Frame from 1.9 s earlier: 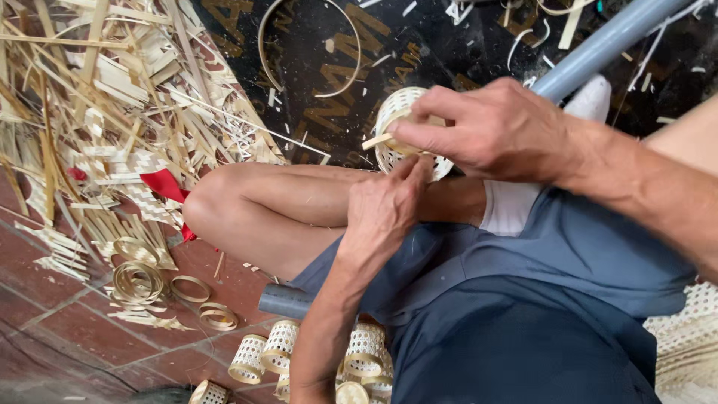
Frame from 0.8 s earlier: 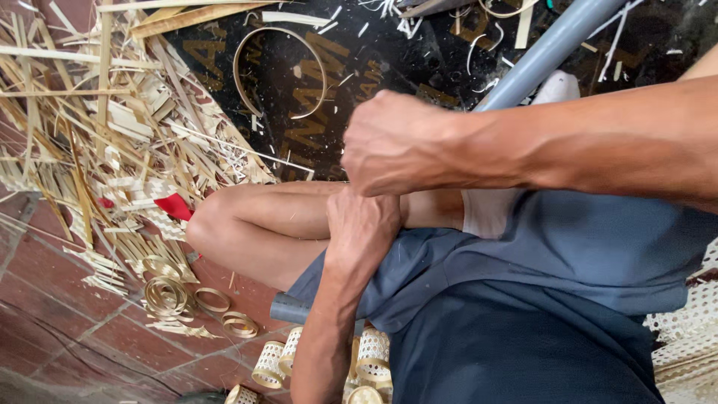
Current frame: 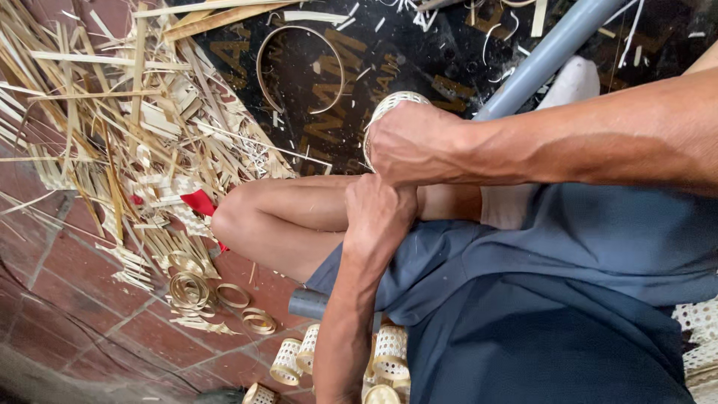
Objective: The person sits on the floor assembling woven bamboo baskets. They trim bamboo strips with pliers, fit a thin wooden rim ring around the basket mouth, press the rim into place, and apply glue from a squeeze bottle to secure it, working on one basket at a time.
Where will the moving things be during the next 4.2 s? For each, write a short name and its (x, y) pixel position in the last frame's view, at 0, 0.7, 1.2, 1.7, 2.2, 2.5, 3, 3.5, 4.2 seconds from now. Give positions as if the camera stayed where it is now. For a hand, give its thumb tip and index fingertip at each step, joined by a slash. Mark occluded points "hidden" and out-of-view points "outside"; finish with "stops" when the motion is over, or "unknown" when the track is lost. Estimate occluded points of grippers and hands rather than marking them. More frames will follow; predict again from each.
coiled bamboo rim strip: hidden (383, 137) (382, 145) (384, 145) hidden hidden hidden (395, 142) (396, 143)
left hand: (408, 181)/(404, 191) (409, 170)/(409, 163) (411, 176)/(407, 162) (410, 183)/(406, 176) (402, 193)/(398, 198) (400, 195)/(398, 196) (405, 186)/(401, 192) (405, 189)/(405, 175) (407, 180)/(404, 174)
right hand: (400, 166)/(407, 158) (417, 150)/(423, 125) (415, 149)/(424, 131) (422, 161)/(437, 155) (427, 169)/(439, 161) (428, 159)/(442, 142) (415, 151)/(430, 140) (436, 171)/(435, 149) (440, 152)/(414, 115)

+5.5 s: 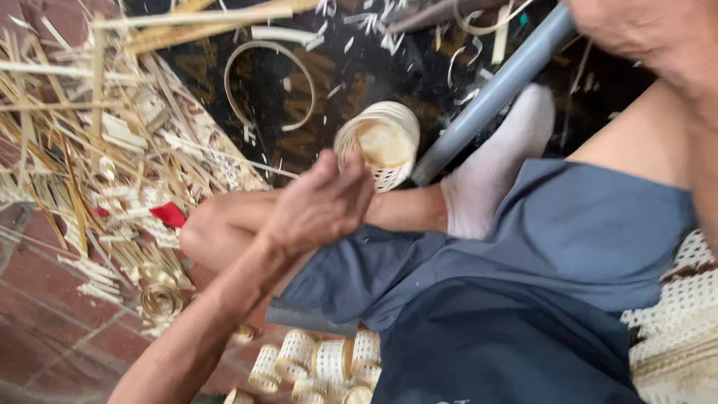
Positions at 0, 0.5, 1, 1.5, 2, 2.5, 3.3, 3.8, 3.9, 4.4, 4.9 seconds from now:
woven bamboo basket: (379, 144) (367, 111) (373, 103) (372, 86) (371, 81) (362, 80) (378, 77) (380, 79) (377, 82) (383, 77) (372, 91)
long gray plastic pipe: (494, 95) (494, 94) (496, 107) outside (282, 271) (301, 232) (323, 206) (276, 208) (272, 202) (255, 219) (311, 204)
left hand: (360, 192)/(363, 162) (380, 149)/(370, 154) (380, 135)/(371, 154) (385, 121)/(381, 129) (408, 126)/(401, 122) (415, 118)/(412, 110) (431, 104)/(425, 98) (446, 86)/(440, 81) (446, 83)/(439, 79) (447, 105)/(436, 103) (400, 144)/(389, 137)

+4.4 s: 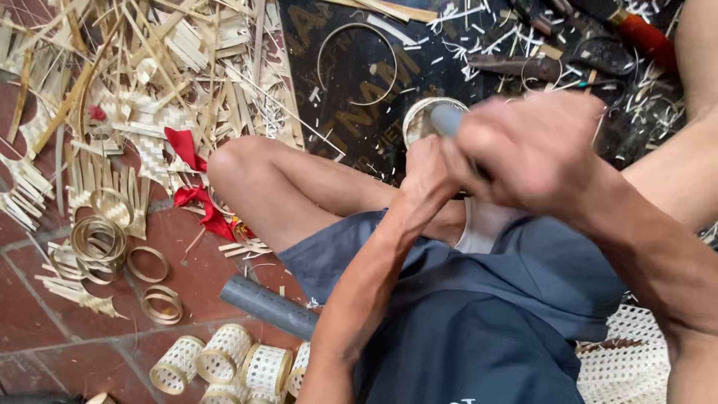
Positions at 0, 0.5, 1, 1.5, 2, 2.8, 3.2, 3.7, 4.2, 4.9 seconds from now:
woven bamboo basket: (430, 121) (427, 125) (435, 144) (438, 143) (421, 131) (393, 145) (405, 149) (391, 158) (408, 155) (409, 184)
long gray plastic pipe: (454, 128) (468, 138) (505, 169) (469, 118) (625, 57) (496, 94) (490, 120) (480, 124) (537, 103) (538, 121)
left hand: (473, 159)/(461, 157) (433, 172)/(424, 166) (413, 181)/(410, 169) (415, 182)/(413, 170) (413, 172)/(418, 163) (342, 151)/(359, 140) (356, 158)/(369, 146) (342, 165)/(360, 148) (359, 172)/(355, 152) (391, 208)/(391, 194)
right hand: (466, 144)/(489, 143) (469, 147)/(495, 146) (517, 215)/(535, 175) (439, 154)/(455, 136) (698, 132)/outside (548, 127)/(565, 110) (477, 156)/(473, 145) (476, 148)/(477, 114) (525, 113)/(536, 97) (418, 213)/(420, 150)

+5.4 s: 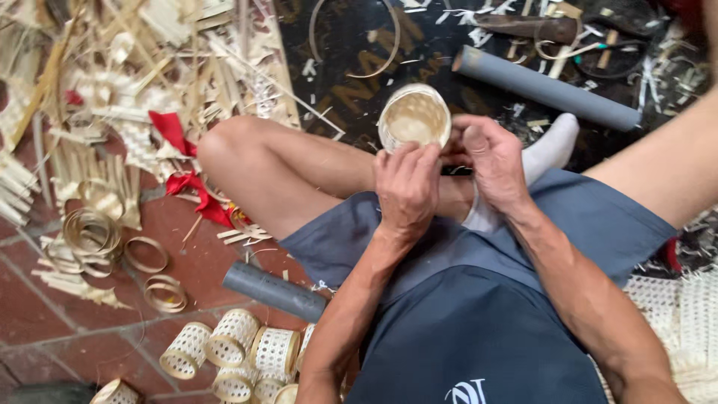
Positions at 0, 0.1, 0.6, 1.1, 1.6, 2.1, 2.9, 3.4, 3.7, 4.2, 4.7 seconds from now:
woven bamboo basket: (415, 120) (431, 120) (430, 145) (438, 153) (437, 152) (441, 153) (446, 151) (454, 148) (457, 150) (444, 141) (440, 140)
left hand: (437, 159)/(434, 142) (453, 171)/(452, 152) (419, 133)/(409, 87) (420, 129)/(419, 96) (420, 129)/(413, 99) (410, 150)/(406, 131) (423, 175)/(413, 144) (430, 130)/(429, 118) (433, 134)/(431, 126) (432, 132)/(421, 108) (411, 157)/(402, 125)
right hand: (466, 133)/(456, 123) (457, 136)/(459, 114) (450, 124)/(441, 93) (439, 122)/(439, 85) (432, 129)/(435, 103) (466, 134)/(466, 121) (467, 167)/(475, 148) (458, 122)/(462, 118) (457, 129)/(462, 122) (463, 116)/(468, 110) (460, 135)/(464, 115)

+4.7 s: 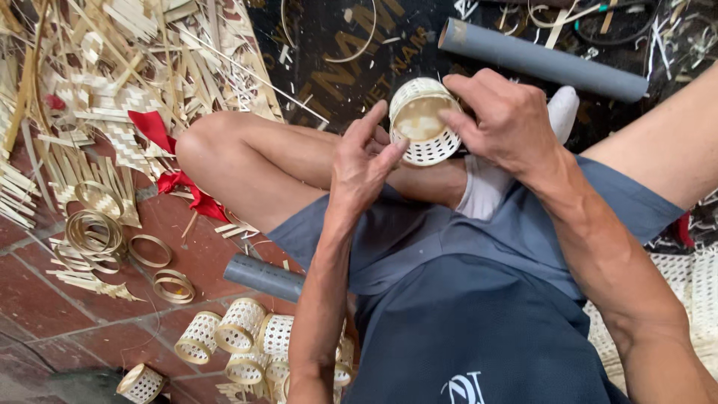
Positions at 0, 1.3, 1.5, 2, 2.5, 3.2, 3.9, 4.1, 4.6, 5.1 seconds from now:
woven bamboo basket: (425, 121) (416, 96) stops
long gray plastic pipe: (544, 59) (544, 59) (544, 59) (544, 59) (544, 59) (544, 59) (526, 67) (563, 45) (490, 44) (431, 126)
long flat bamboo strip: hidden hidden hidden outside outside outside outside outside outside (560, 257)
left hand: (401, 139)/(389, 105) (371, 86)/(372, 74) (376, 87)/(374, 72) (338, 103)/(346, 94) (320, 96)/(325, 86) (299, 117)/(298, 104) (537, 64)/(539, 48) (569, 50)/(577, 31) (467, 96)/(480, 82) (399, 147)/(451, 142)
right hand: (450, 113)/(453, 91) outside outside outside outside outside/(711, 249) outside outside (633, 121)/(607, 123) (692, 325)/(648, 267)

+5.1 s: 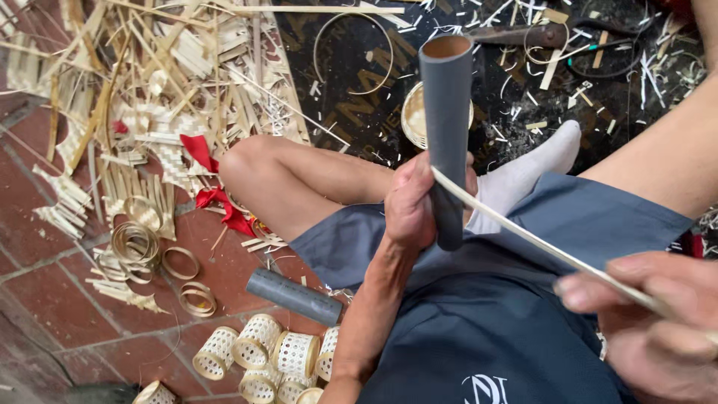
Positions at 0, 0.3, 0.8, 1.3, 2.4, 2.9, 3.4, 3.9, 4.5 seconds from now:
long gray plastic pipe: (448, 146) (475, 180) (500, 179) (524, 179) (529, 162) (540, 175) (552, 242) (370, 204) (221, 157)
long flat bamboo strip: (567, 258) (575, 195) (590, 211) (607, 228) (568, 185) (556, 188) (541, 257) (422, 235) (392, 187)
left hand: (418, 164)/(466, 161) (438, 199)/(488, 202) (494, 218)/(496, 214) (490, 197)/(518, 191) (515, 188)/(533, 136) (521, 205)/(523, 154) (507, 244)/(532, 253) (340, 200)/(326, 170) (208, 186)/(192, 166)
right hand: (703, 327)/(658, 273) (692, 157)/(657, 172) (482, 220)/(487, 218) (655, 239)/(622, 231) (571, 223)/(600, 112) (555, 202)/(561, 142) (548, 261)/(551, 219) (449, 218)/(414, 160) (395, 216)/(400, 196)

